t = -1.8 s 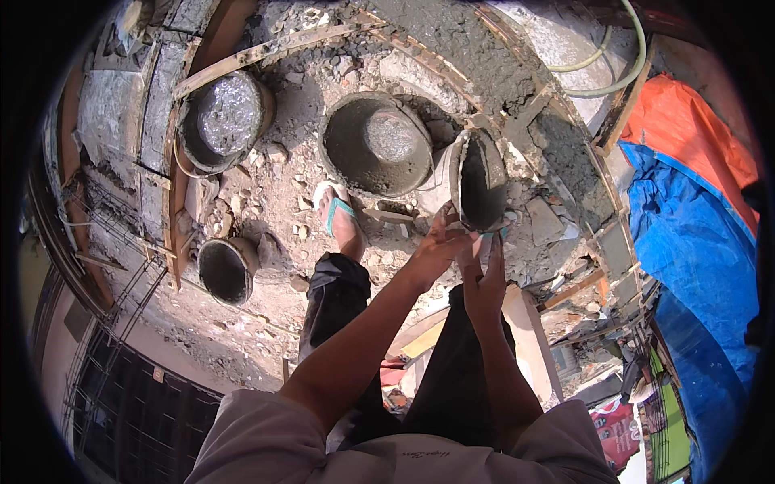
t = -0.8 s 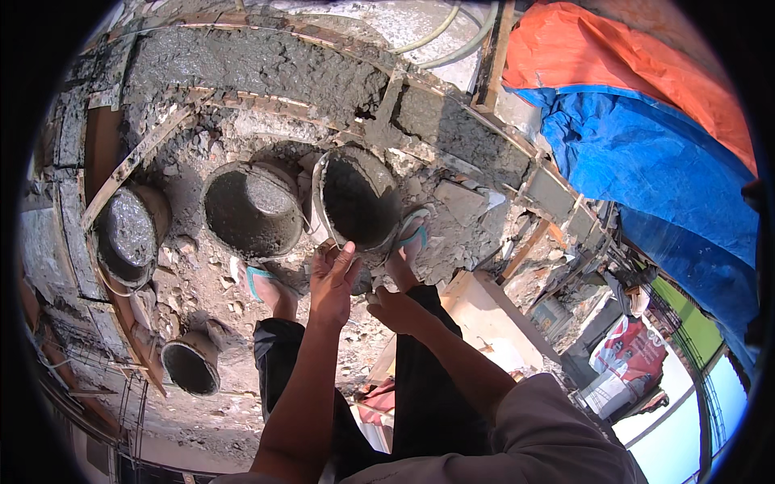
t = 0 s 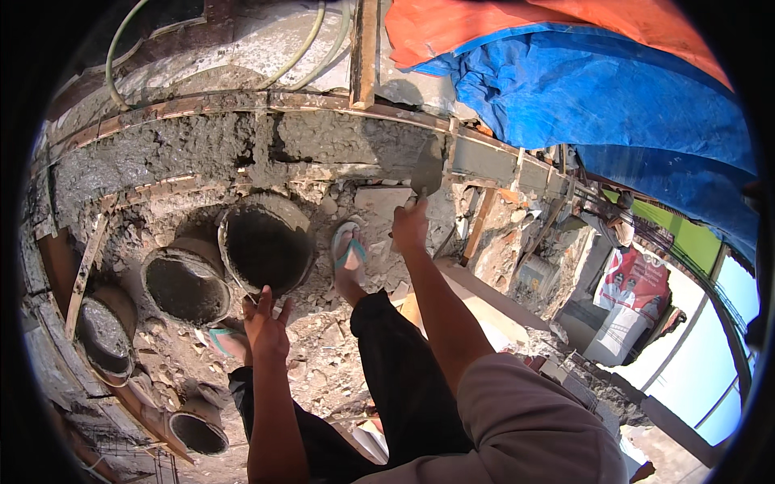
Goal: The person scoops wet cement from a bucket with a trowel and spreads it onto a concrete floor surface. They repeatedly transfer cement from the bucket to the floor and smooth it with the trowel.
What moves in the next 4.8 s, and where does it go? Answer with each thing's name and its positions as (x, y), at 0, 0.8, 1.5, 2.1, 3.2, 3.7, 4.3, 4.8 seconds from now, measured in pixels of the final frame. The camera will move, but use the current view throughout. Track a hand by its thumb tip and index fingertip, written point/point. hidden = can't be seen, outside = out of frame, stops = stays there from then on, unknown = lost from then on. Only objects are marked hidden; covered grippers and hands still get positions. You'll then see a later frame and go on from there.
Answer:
pointed steel trowel with pale handle: (426, 175) (332, 149) (328, 149) (315, 157) (338, 181) (328, 191) (314, 151) (315, 156)
left hand: (267, 290)/(255, 286) (269, 286)/(259, 283) (274, 287)/(264, 285) (275, 285)/(266, 291) (276, 288)/(270, 286) (273, 299)/(267, 292) stops
right hand: (402, 205)/(417, 196) (312, 211)/(334, 187) (317, 219)/(332, 198) (347, 200)/(345, 164) (372, 211)/(372, 191) (362, 212)/(357, 212) (325, 183)/(337, 172) (342, 182)/(356, 174)

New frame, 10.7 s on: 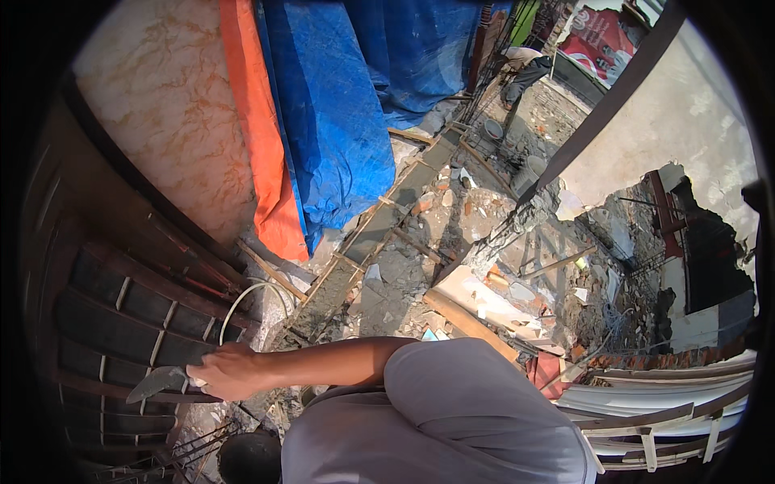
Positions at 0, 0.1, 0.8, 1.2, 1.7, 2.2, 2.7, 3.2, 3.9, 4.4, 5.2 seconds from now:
cement-coated bucket: (251, 459) (244, 457) (205, 426) (215, 423) (231, 416) (252, 419) (288, 437) outside outside outside outside
pointed steel trowel with pale handle: (163, 382) (223, 350) (217, 370) (204, 377) (247, 392) (275, 421) (291, 373) (313, 318) (241, 350) (225, 476) outside
left hand: (241, 474)/(237, 479) (235, 479)/(231, 483) (195, 452)/(185, 449) (196, 439)/(190, 438) (201, 423)/(195, 421) (237, 440)/(231, 439) (288, 463)/(283, 468) outside outside outside outside
right hand: (215, 392)/(201, 373) (257, 362)/(257, 349) (260, 371)/(247, 358) (240, 370)/(223, 368) (262, 384)/(252, 372) (289, 407)/(291, 402) (312, 358)/(313, 350) (319, 318)/(322, 317) (275, 344)/(264, 335) (246, 453)/(230, 456) (248, 468)/(240, 468)

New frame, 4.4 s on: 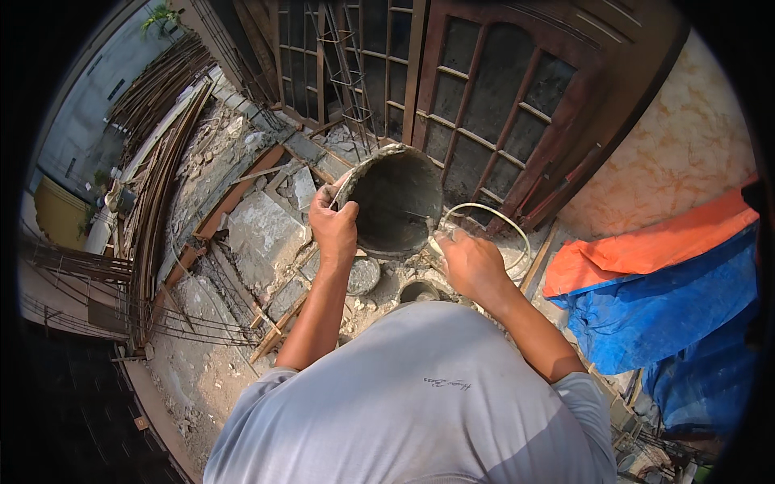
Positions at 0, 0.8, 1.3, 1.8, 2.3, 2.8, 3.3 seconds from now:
cement-coated bucket: (390, 201) (385, 225) (390, 230) (384, 217) (380, 211) (381, 219) (379, 228)
pointed steel trowel with pale handle: (418, 219) (404, 231) (431, 193) (424, 197) (413, 194) (376, 197) (405, 182)
left hand: (349, 203)/(342, 194) (349, 224)/(345, 199) (352, 222)/(352, 199) (340, 221)/(336, 203) (328, 223)/(316, 206) (337, 208)/(331, 196) (326, 209)/(335, 201)
right hand: (453, 256)/(445, 233) (436, 254)/(431, 242) (473, 242)/(462, 217) (455, 242)/(448, 217) (444, 244)/(437, 221) (426, 236)/(424, 228) (449, 220)/(446, 214)

